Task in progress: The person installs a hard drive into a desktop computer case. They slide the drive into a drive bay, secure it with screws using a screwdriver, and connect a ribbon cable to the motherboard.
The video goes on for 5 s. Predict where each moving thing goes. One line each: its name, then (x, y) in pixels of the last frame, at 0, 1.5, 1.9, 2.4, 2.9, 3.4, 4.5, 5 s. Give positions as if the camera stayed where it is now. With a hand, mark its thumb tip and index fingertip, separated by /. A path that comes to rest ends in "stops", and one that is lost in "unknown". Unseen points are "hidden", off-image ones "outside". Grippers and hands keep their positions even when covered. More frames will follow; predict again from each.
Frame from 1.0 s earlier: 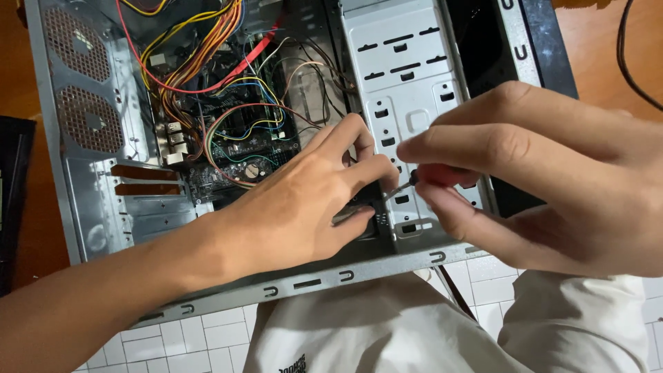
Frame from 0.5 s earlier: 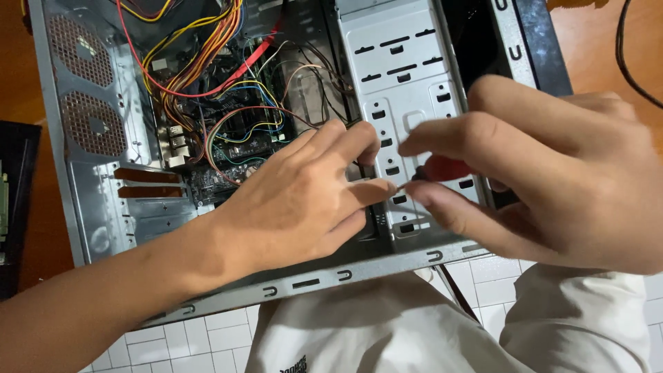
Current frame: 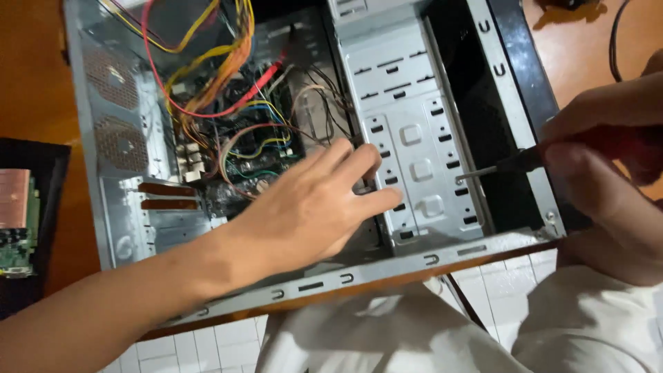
red-handled screwdriver: hidden (486, 186) (490, 193) (491, 193) (493, 185) (484, 185) (560, 133) hidden
left hand: (347, 204)/(382, 196) (376, 200)/(417, 186) (375, 207)/(404, 211) (400, 210)/(427, 206) (391, 208)/(413, 176) (379, 211)/(404, 203) (450, 199)/(409, 197) (275, 192)/(274, 173)

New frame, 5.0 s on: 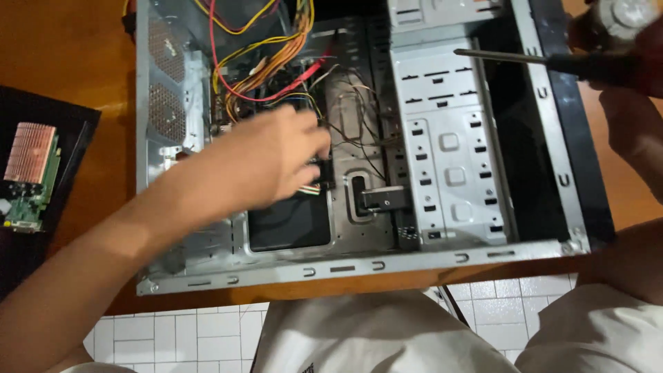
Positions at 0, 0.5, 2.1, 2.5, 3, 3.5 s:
multicolored ribbon cable: hidden hidden (262, 97) (257, 88) (270, 166) (240, 135)
left hand: (315, 175)/(315, 157) (328, 164)/(323, 150) (298, 170)/(294, 166) (256, 148)/(272, 158) (289, 105)/(278, 110) (242, 120)/(231, 127)

